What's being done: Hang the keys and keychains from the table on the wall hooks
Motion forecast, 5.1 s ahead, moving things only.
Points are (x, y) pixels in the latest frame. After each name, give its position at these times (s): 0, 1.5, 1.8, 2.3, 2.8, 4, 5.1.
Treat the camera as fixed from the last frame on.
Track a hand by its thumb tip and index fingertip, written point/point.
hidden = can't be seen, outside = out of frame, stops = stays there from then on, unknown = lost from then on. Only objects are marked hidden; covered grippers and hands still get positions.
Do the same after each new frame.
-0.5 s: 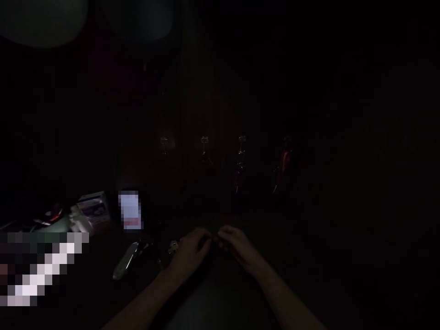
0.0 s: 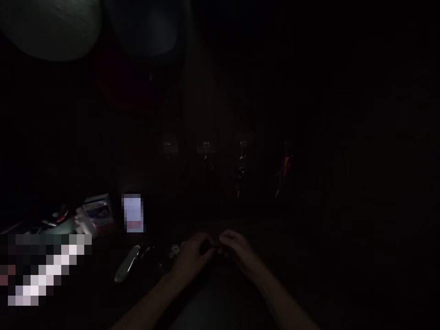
small dark key on a ring: (215, 245) (214, 242) (214, 247) (211, 242) (215, 238) (205, 160) (208, 163)
left hand: (213, 250)/(215, 246) (214, 246)/(215, 242) (209, 240)/(209, 245) (207, 238)/(209, 243) (213, 237)/(215, 237) (206, 153)/(207, 155) (173, 215)/(181, 211)
right hand: (219, 238)/(221, 241) (220, 234)/(220, 239) (218, 234)/(220, 242) (215, 242)/(215, 245) (218, 237)/(217, 242) (226, 232)/(221, 235) (220, 239)/(215, 242)

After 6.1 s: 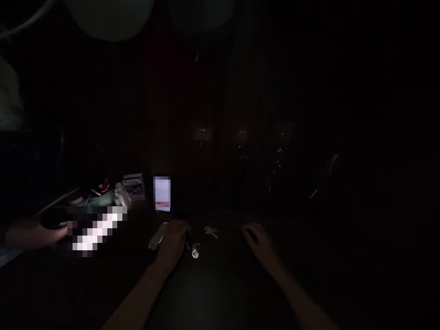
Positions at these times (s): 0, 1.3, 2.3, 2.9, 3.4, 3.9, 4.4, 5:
bunch of silver keys: (188, 240) (186, 238) hidden (227, 167) (245, 152) (238, 156) stops
left hand: (185, 234)/(192, 237) (178, 226)/(186, 220) (205, 208)/(207, 211) (227, 157)/(227, 158) (243, 141)/(243, 144) (225, 157)/(232, 154) (199, 195)/(207, 191) (169, 216)/(177, 210)
right hand: (243, 229)/(239, 231) (215, 229)/(211, 232) (219, 219)/(215, 225) (247, 220)/(243, 219) (247, 218)/(243, 218) (248, 218)/(243, 219) (246, 220)/(243, 220) (218, 234)/(213, 231)

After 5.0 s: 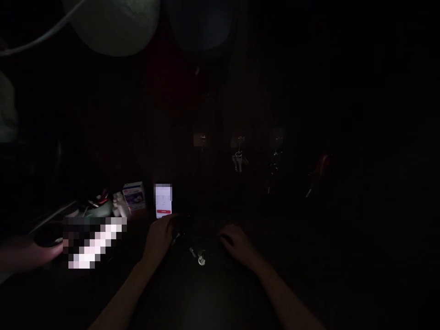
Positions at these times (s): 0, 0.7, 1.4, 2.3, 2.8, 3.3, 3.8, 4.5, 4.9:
small bunch of silver keys: hidden (224, 234) (229, 234) (238, 218) (244, 215) (253, 186) (251, 159) (242, 161) (244, 163)
silver fob keychain with round tags: (186, 248) (194, 245) (183, 240) (194, 251) stops
left hand: (173, 224)/(180, 217) (196, 254)/(203, 236) (177, 233)/(182, 228) (236, 216)/(238, 215) (241, 210)/(242, 209) (224, 220)/(225, 216) (210, 221)/(212, 220) (208, 220)/(211, 220) (205, 219)/(208, 218)
right hand: (222, 239)/(217, 237) (228, 231)/(226, 231) (233, 223)/(231, 224) (241, 208)/(240, 212) (247, 205)/(247, 210) (259, 175)/(258, 180) (251, 146)/(251, 151) (251, 155)/(245, 154) (249, 198)/(244, 196)

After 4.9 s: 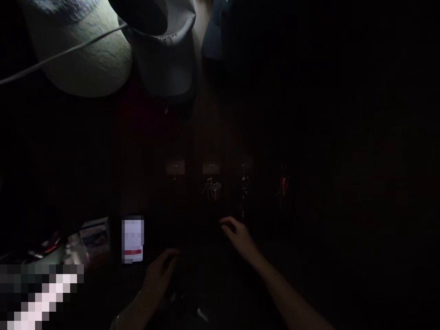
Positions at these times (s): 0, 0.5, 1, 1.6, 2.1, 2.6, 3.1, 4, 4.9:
black key fob: hidden hidden hidden (173, 264) (172, 269) (165, 244) (167, 200) (173, 187) (175, 192)
left hand: (177, 257)/(181, 255) (168, 257)/(172, 252) (149, 260)/(156, 250) (168, 264)/(177, 255) (171, 265)/(173, 267) (165, 231)/(168, 233) (162, 192)/(166, 189) (176, 183)/(175, 176) (171, 215)/(167, 204)
right hand: (223, 226)/(219, 223) (229, 276)/(225, 278) (228, 277)/(223, 279) (228, 277)/(222, 279) (228, 278)/(223, 281) (227, 278)/(222, 281) (228, 280)/(221, 280) stops

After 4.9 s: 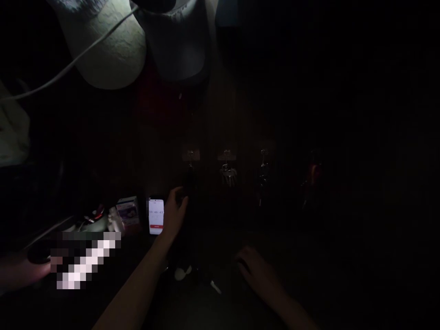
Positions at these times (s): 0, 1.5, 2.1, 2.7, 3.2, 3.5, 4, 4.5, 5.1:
black-headed car key: (209, 280) (209, 280) (219, 294) (231, 268) (216, 254) (199, 224) (182, 180) (184, 177) (187, 180)
left hand: (186, 197)/(183, 188) (206, 253)/(212, 244) (219, 269)/(222, 267) (230, 267)/(235, 265) (220, 252)/(222, 249) (203, 217)/(202, 217) (187, 173)/(186, 175) (188, 170)/(185, 171) (192, 174)/(188, 174)
right hand: (241, 263)/(234, 262) (237, 267)/(230, 267) (236, 265)/(228, 256) (242, 262)/(234, 260) (243, 261)/(236, 246) (241, 262)/(234, 247) (239, 265)/(230, 252) (237, 268)/(227, 258) (237, 270)/(228, 264)

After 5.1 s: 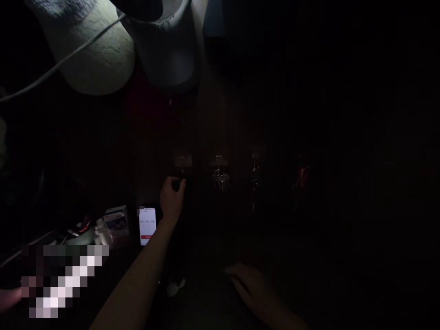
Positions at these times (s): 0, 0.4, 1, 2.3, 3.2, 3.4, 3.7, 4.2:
silver fob keychain with round tags: (169, 286) (169, 286) (169, 286) (186, 282) (216, 283) (217, 290) (212, 278) (194, 258)
left hand: (184, 180)/(181, 181) (186, 201)/(180, 191) (173, 241)/(177, 237) (189, 268)/(190, 271) (218, 270)/(219, 272) (216, 271)/(218, 271) (213, 279)/(213, 259) (196, 257)/(191, 247)
right hand: (233, 280)/(223, 274) (234, 280)/(224, 274) (236, 283)/(226, 276) (234, 281)/(225, 278) (227, 272)/(225, 276) (224, 276)/(224, 279) (222, 271)/(220, 275) (200, 250)/(199, 255)

